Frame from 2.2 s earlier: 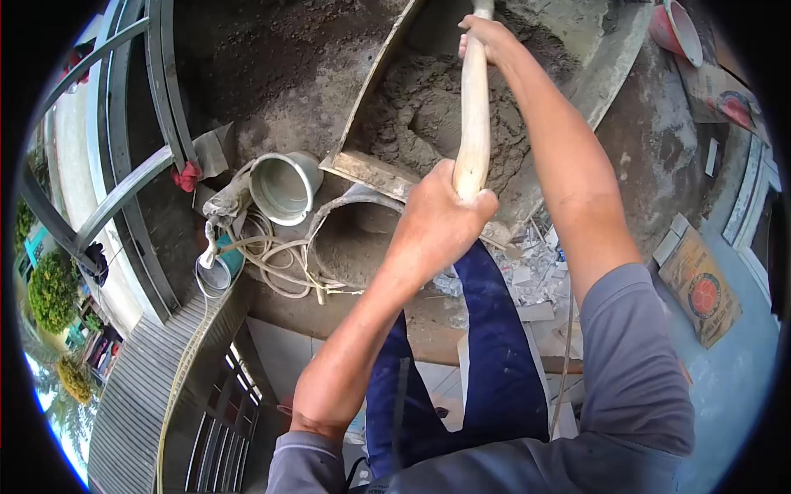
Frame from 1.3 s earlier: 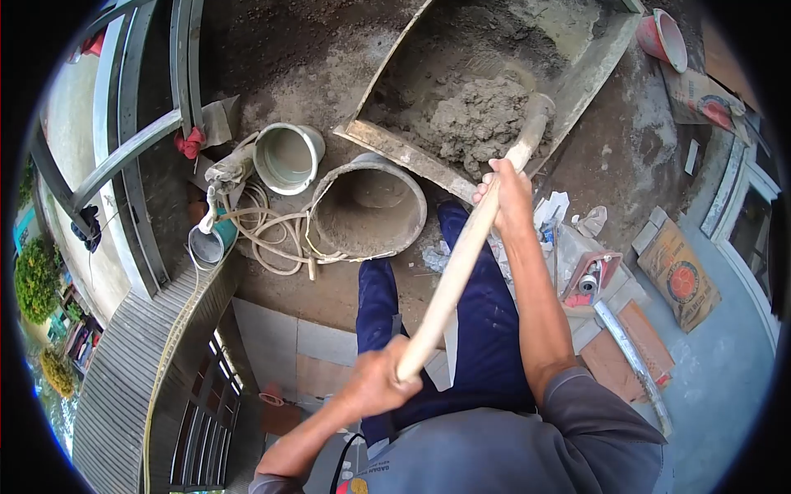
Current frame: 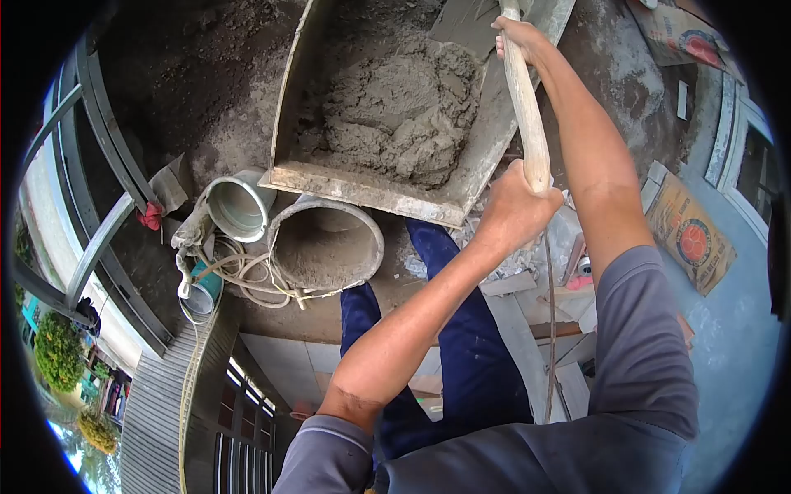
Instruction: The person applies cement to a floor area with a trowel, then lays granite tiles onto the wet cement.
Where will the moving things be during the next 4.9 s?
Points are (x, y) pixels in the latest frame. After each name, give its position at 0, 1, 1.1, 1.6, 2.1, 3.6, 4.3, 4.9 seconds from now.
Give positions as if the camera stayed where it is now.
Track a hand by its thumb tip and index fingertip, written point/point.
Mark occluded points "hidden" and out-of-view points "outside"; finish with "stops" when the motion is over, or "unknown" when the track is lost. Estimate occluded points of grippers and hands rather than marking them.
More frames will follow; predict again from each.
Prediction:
wooden-handled hoe: (519, 77) (371, 255) (372, 273) (398, 198) (437, 112) (311, 378) (369, 373) (514, 106)
left hand: (546, 194)/(532, 182) (321, 366)/(316, 359) (323, 383)/(316, 374) (408, 352)/(393, 346) (476, 274)/(446, 265) (315, 453)/(309, 442) (365, 460)/(353, 450) (512, 305)/(492, 289)
right hand: (490, 23)/(493, 28) (372, 215)/(375, 219) (363, 241)/(367, 245) (391, 144)/(397, 149) (415, 61)/(424, 62) (316, 327)/(318, 325) (363, 332)/(367, 327) (495, 45)/(495, 53)

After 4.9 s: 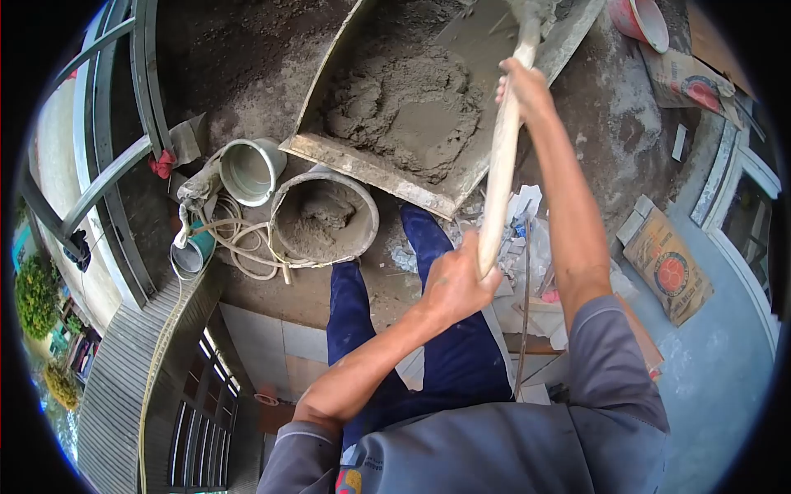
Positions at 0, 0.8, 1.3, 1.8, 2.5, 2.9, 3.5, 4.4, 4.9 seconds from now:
wooden-handled hoe: (509, 111) (459, 176) (353, 326) (301, 309) (399, 174) (386, 126) (366, 226) (481, 73) (427, 162)
left hand: (490, 267)/(474, 251) (494, 311)/(470, 300) (346, 487)/(331, 467) (290, 396)/(284, 384) (366, 342)/(354, 318) (392, 228)/(373, 225) (323, 327)/(315, 321) (487, 198)/(471, 187) (461, 274)/(441, 269)
right hand: (504, 64)/(503, 71) (439, 127)/(443, 129) (380, 218)/(386, 223) (304, 274)/(309, 274) (422, 71)/(436, 80) (379, 80)/(383, 80) (358, 210)/(364, 209) (472, 29)/(472, 37) (408, 123)/(413, 126)

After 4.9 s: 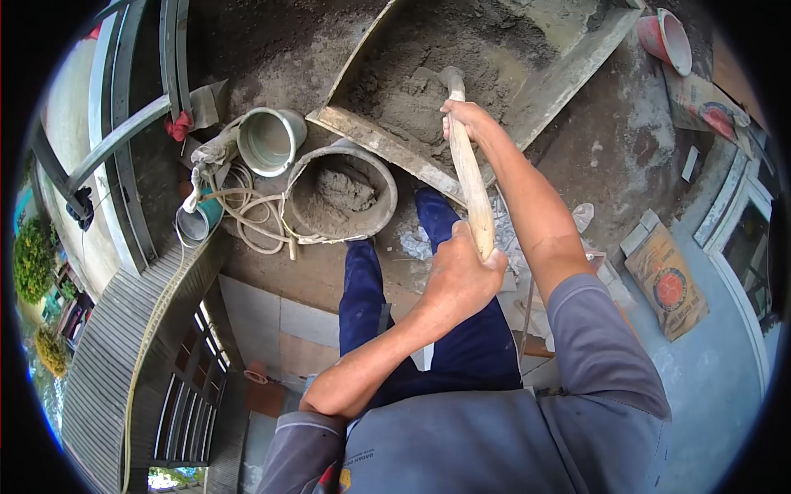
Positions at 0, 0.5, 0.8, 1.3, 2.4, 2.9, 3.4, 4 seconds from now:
wooden-handled hoe: (461, 146) (430, 249) (335, 310) (332, 277) (471, 177) (394, 219) (451, 115) (394, 125)
left hand: (492, 253)/(471, 247) (400, 445)/(381, 422) (301, 429)/(296, 410) (304, 351)/(297, 342) (463, 304)/(446, 293) (328, 319)/(322, 308) (429, 253)/(417, 240) (403, 212)/(387, 205)
right hand: (440, 108)/(444, 112) (449, 152)/(454, 156) (366, 234)/(370, 235) (325, 257)/(328, 258) (466, 137)/(465, 142) (388, 195)/(391, 196) (452, 80)/(454, 86) (386, 84)/(389, 89)

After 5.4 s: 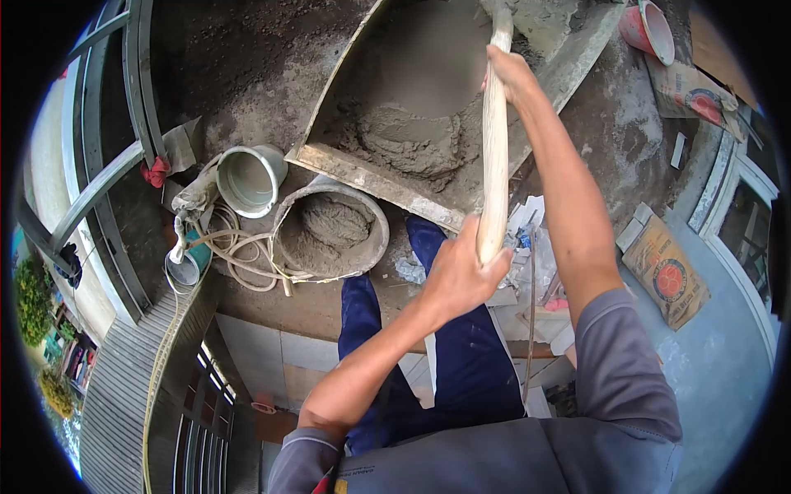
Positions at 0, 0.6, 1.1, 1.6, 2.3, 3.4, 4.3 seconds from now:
wooden-handled hoe: (496, 99) (449, 173) (482, 209) (377, 373) (309, 323) (481, 183) (468, 156)
left hand: (508, 251)/(487, 235) (501, 277)/(477, 275) (525, 411)/(494, 382) outside (283, 375)/(279, 369) (481, 337)/(461, 327) (436, 256)/(421, 252)
right hand: (482, 53)/(480, 60) (422, 136)/(427, 137) (455, 134)/(461, 134) (399, 248)/(407, 250) (298, 320)/(298, 321) (472, 136)/(473, 141) (480, 145)/(476, 153)

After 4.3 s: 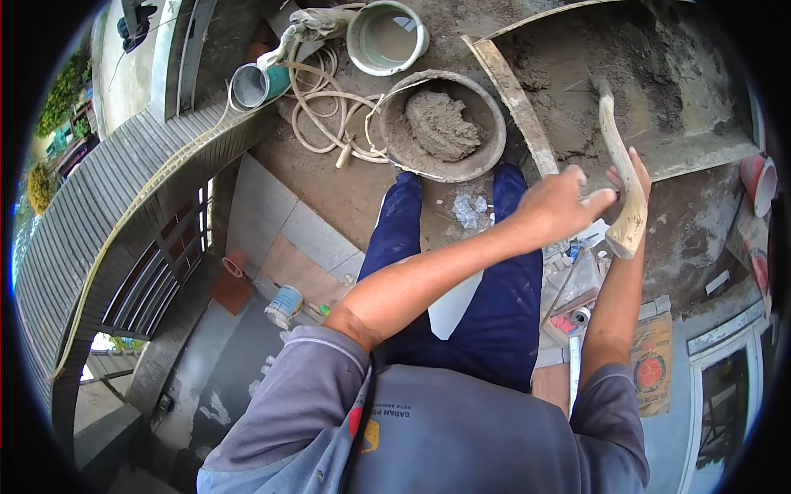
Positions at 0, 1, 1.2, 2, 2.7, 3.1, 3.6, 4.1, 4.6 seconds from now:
mortar bucket with rope handle: (441, 126) (441, 126) (441, 126) (441, 126) (443, 126) (455, 168) (444, 158) (405, 169) (388, 188)
pointed cement trowel: (355, 133) (355, 129) (343, 138) (479, 238) (427, 312) (408, 331) (356, 335) (255, 329) (226, 294)
left hand: (606, 199)/(577, 190) (351, 154)/(343, 151) (344, 169)/(337, 168) (368, 222)/(369, 202) (374, 132)/(380, 141) (434, 154)/(422, 173) (427, 143)/(415, 157) (390, 171)/(378, 177) (388, 224)/(370, 236)
right hand: (634, 151)/(622, 154) (534, 290)/(530, 292) (515, 243)/(519, 244) (437, 266)/(442, 269) (414, 322)/(418, 322) (382, 339)/(381, 340) (336, 335)/(333, 336) (240, 322)/(240, 324) (211, 294)/(211, 297)

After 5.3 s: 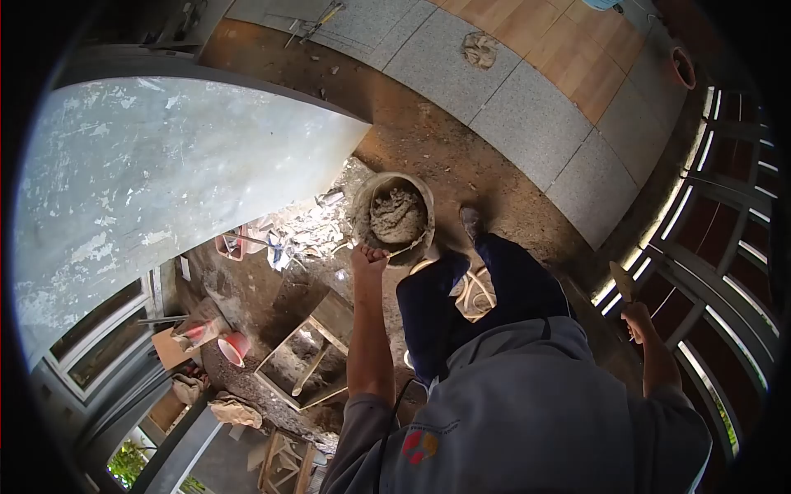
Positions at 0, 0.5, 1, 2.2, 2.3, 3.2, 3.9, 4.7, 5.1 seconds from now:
mortar bucket with rope handle: (394, 216) (406, 148) (413, 140) (410, 142) (411, 142) (408, 130) (429, 74) outside outside
pointed cement trowel: (624, 288) hidden hidden (629, 169) (620, 146) hidden (638, 73) (645, 72) (639, 46)
left hand: (361, 242)/(361, 255) (378, 150)/(381, 156) (387, 148)/(394, 152) (385, 156)/(395, 156) (383, 157)/(393, 157) (385, 135)/(395, 137) (399, 56)/(408, 59) outside outside
right hand: (624, 318)/(628, 319) (560, 367)/(562, 373) (558, 343)/(562, 350) (635, 194)/(639, 197) (630, 176)/(637, 176) (662, 114)/(666, 113) (652, 88)/(658, 88) (653, 85)/(658, 87) (649, 54)/(654, 57)

